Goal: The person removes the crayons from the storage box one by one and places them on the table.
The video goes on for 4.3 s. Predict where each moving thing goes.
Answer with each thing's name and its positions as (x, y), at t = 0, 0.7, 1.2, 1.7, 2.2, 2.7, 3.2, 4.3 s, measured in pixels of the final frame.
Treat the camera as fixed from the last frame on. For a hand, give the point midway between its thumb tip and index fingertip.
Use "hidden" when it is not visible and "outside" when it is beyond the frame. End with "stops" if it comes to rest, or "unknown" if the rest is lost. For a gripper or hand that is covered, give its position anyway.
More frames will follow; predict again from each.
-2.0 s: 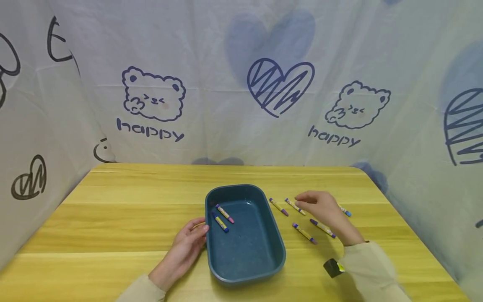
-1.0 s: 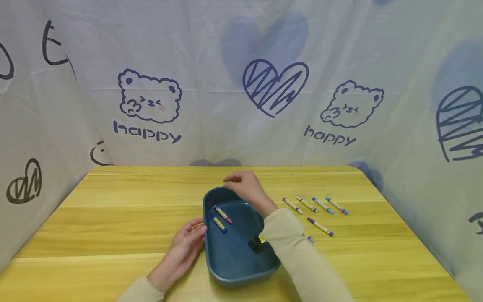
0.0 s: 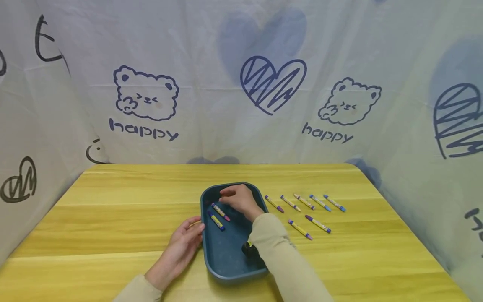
pink crayon with yellow wrapper: (220, 212) (220, 212) (222, 212) (224, 211) (221, 201) (233, 183) (254, 177) (314, 206)
right hand: (219, 195) (219, 204) (220, 207) (220, 205) (219, 198) (231, 182) (253, 177) (308, 201)

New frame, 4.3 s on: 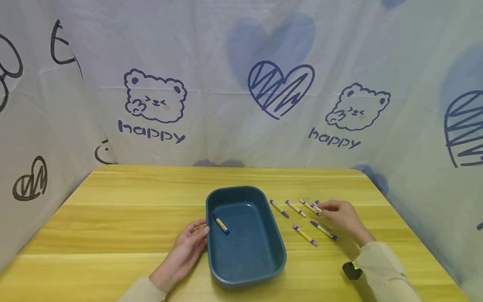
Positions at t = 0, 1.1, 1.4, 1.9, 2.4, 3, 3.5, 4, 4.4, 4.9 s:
pink crayon with yellow wrapper: (321, 211) (340, 229) stops
right hand: (314, 206) (331, 222) (331, 221) (331, 219) (305, 201) (243, 195) (227, 198) (220, 207) (220, 209) (219, 216)

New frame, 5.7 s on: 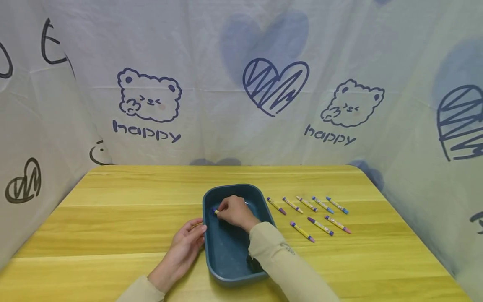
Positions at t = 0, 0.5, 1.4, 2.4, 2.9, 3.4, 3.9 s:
dark blue crayon with yellow wrapper: (220, 215) (218, 209) (219, 202) (278, 171) (316, 193) (338, 209) (351, 219)
right hand: (218, 210) (216, 205) (218, 198) (275, 171) (309, 191) (331, 207) (343, 215)

